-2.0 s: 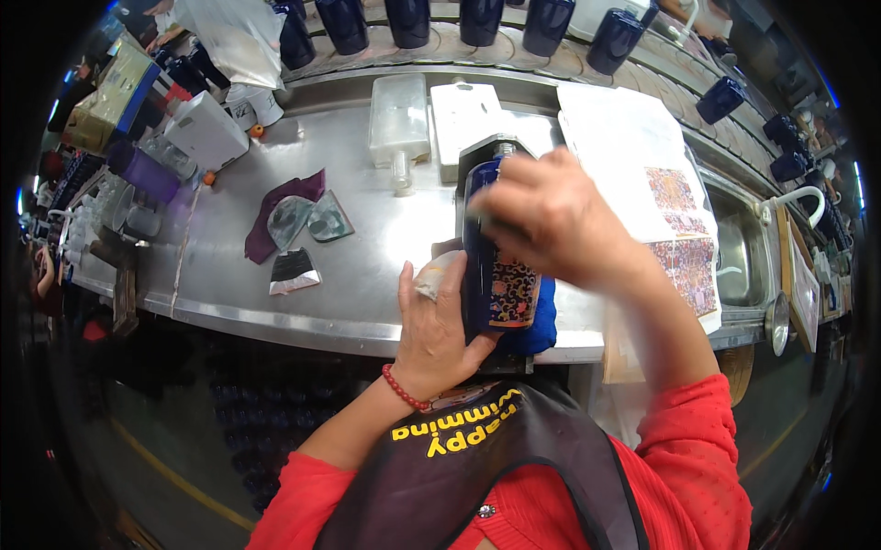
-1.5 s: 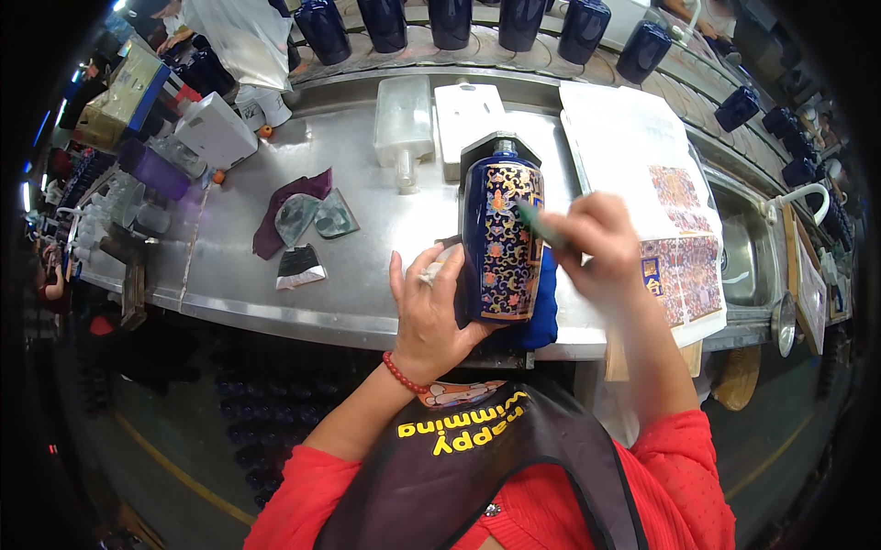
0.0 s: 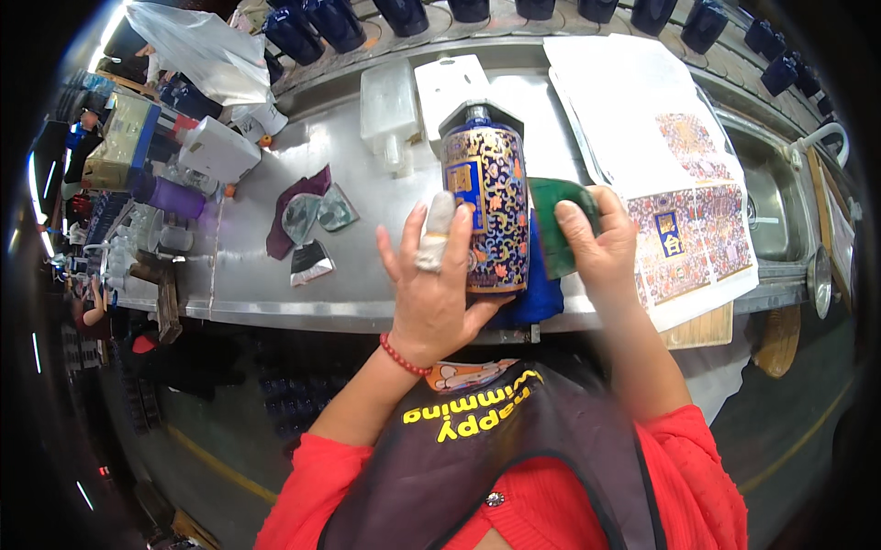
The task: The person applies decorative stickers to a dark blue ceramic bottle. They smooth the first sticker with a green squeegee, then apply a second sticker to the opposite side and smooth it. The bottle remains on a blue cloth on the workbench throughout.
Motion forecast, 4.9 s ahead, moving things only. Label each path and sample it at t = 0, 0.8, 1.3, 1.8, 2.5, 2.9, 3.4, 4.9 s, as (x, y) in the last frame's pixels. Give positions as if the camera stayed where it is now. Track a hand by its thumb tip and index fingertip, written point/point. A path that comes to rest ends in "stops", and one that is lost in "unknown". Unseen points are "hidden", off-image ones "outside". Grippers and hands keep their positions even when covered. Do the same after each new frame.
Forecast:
dark blue ceramic bottle: (486, 206) (481, 207) (470, 214) (467, 219) (479, 209) (494, 210) stops
green squeegee: (562, 224) (636, 220) hidden hidden hidden hidden hidden hidden
floral sticker with gold characters: (688, 140) (688, 140) (685, 151) (686, 154) (700, 142) (702, 153) (605, 254) (492, 226)
left hand: (505, 295)/(459, 213) (495, 289)/(448, 214) (478, 302)/(422, 234) (477, 313)/(413, 242) (502, 297)/(441, 213) (558, 223)/(557, 114) (640, 246)/(618, 203) (469, 158)/(457, 163)
right hand: (553, 209)/(559, 213) (640, 214)/(638, 178) (707, 136)/(685, 117) (689, 125)/(685, 117) (717, 104)/(718, 99) (727, 118)/(734, 113) (692, 217)/(710, 213) (525, 197)/(541, 173)

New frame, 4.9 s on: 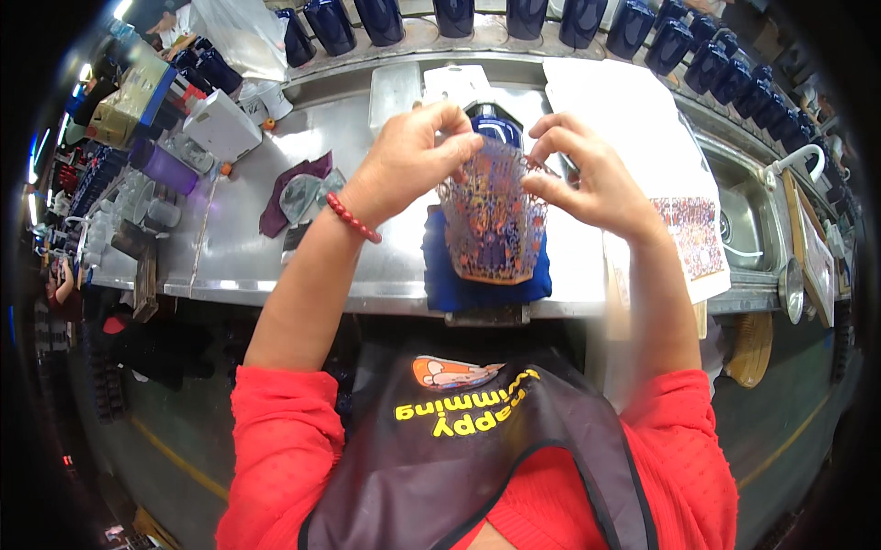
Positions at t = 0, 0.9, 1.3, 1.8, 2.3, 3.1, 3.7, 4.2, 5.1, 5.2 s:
dark blue ceramic bottle: (491, 203) (491, 203) (491, 203) (491, 203) (491, 203) (491, 203) (527, 200) (535, 198) (528, 199) (528, 196)
green squeegee: hidden hidden hidden hidden (621, 193) (600, 186) (589, 183) stops
floral sticker with gold characters: (491, 209) (490, 200) (491, 201) (490, 199) (498, 198) (499, 197) (520, 191) (526, 191) stops
left hand: (479, 143)/(466, 148) (464, 135)/(454, 147) (463, 133)/(456, 144) (463, 135)/(452, 143) (460, 148)/(448, 144) (476, 123)/(464, 126) (498, 301)/(493, 251) (495, 296)/(510, 263) stops
right hand: (525, 181)/(539, 164) (526, 143)/(532, 149) (523, 140)/(531, 152) (523, 147)/(529, 155) (566, 186)/(581, 181) (544, 140)/(549, 148) (566, 137)/(568, 141) (568, 132)/(571, 138) (575, 136)/(580, 142) (575, 135)/(580, 145)

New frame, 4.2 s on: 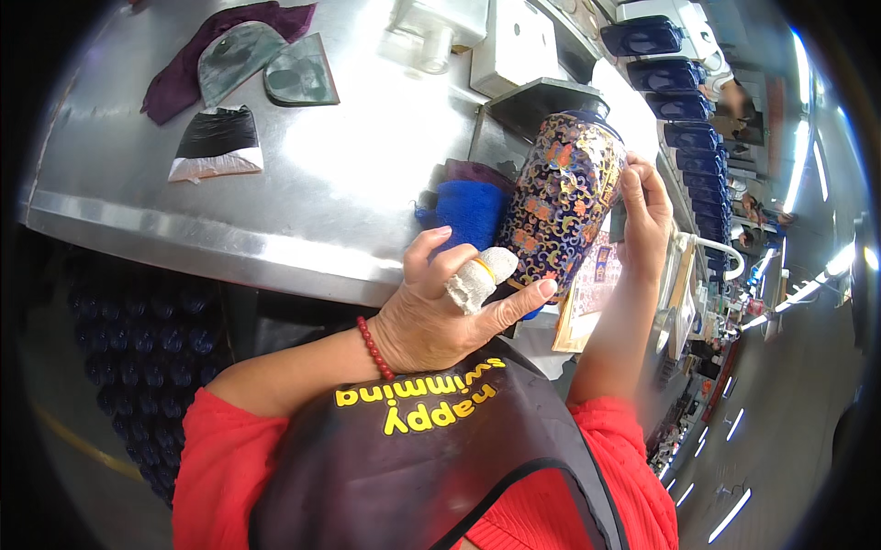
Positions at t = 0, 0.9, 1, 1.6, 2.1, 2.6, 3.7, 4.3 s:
green squeegee: (618, 220) (619, 222) (617, 221) hidden hidden hidden hidden (665, 195)
left hand: (499, 308)/(546, 289) (501, 301)/(546, 286) (501, 302)/(546, 286) (551, 287)/(554, 206) (562, 187)/(566, 136) (552, 146)/(546, 134) (544, 114)/(543, 111) (558, 113)/(589, 112)
right hand: (628, 171)/(622, 174) (629, 176)/(623, 180) (627, 174)/(620, 180) (614, 173)/(607, 182) (610, 171)/(604, 182) (616, 174)/(610, 185) (622, 177)/(617, 190) (661, 217)/(651, 221)

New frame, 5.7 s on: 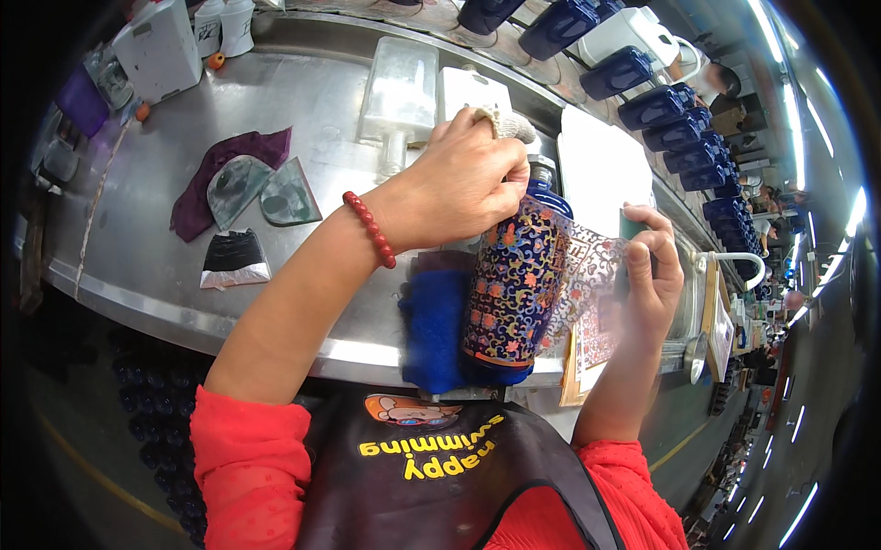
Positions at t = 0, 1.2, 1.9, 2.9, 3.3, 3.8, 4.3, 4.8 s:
left hand: (514, 191)/(507, 182) (470, 245)/(509, 204) (469, 242)/(512, 202) (486, 235)/(527, 192) (513, 253)/(537, 210) (542, 297)/(519, 199) (544, 307)/(519, 206) (545, 289)/(509, 192)
right hand: (630, 242)/(628, 255) (619, 234)/(620, 249) (617, 235)/(617, 248) (596, 239)/(598, 249) (610, 239)/(606, 250) (611, 232)/(601, 250) stops

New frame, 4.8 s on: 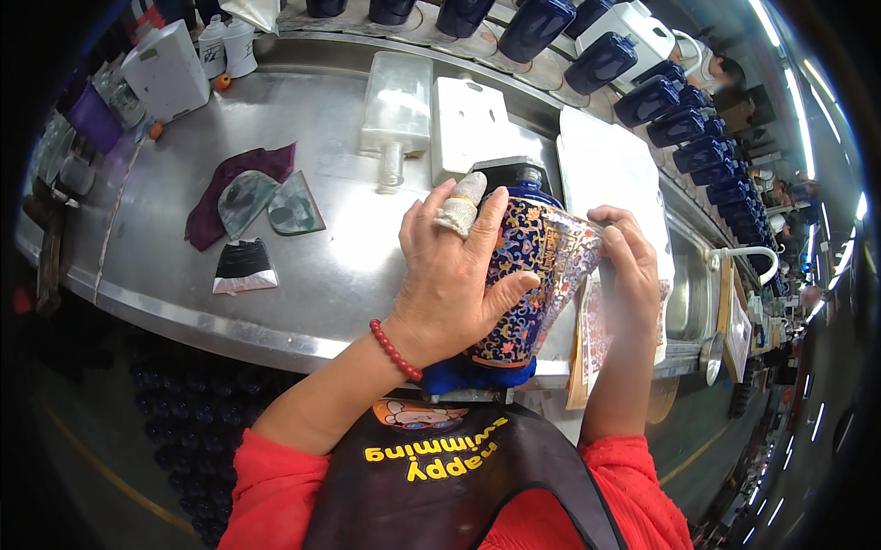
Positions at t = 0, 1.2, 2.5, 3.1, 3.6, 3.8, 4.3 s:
green squeegee: hidden (602, 260) hidden hidden (580, 265) (547, 345) (564, 334)
left hand: (537, 285)/(498, 192) (515, 351)/(501, 267) (510, 344)/(488, 249) (518, 275)/(498, 190) (512, 295)/(504, 196) (510, 303)/(505, 202) (506, 302)/(488, 195)
right hand: (607, 229)/(596, 250) (603, 215)/(591, 209) (585, 222)/(579, 239) (581, 221)/(573, 236) (574, 284)/(583, 248) (506, 376)/(520, 332) (526, 358)/(534, 312)

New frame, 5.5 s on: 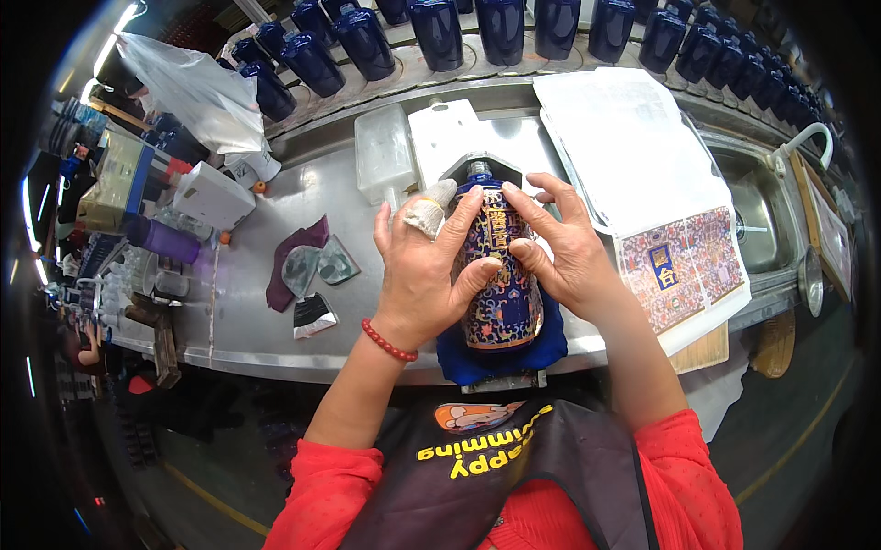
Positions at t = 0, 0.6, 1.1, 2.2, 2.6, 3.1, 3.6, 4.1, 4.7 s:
green squeegee: (551, 217) (571, 243) (581, 306) (569, 317) (569, 320) (563, 318) (554, 213) (548, 207) (571, 223)
left hand: (502, 270)/(476, 195) (504, 353)/(461, 267) (482, 307)/(450, 232) (485, 307)/(446, 230) (489, 308)/(447, 228) (493, 321)/(451, 231) (485, 251)/(458, 192) (489, 256)/(466, 193) (493, 259)/(468, 187)
right hand: (511, 247)/(511, 188) (533, 289)/(536, 224) (551, 330)/(545, 299) (534, 335)/(546, 327) (540, 335)/(551, 331) (531, 355)/(524, 307) (518, 245)/(513, 196) (516, 244)/(503, 190) (531, 261)/(527, 204)

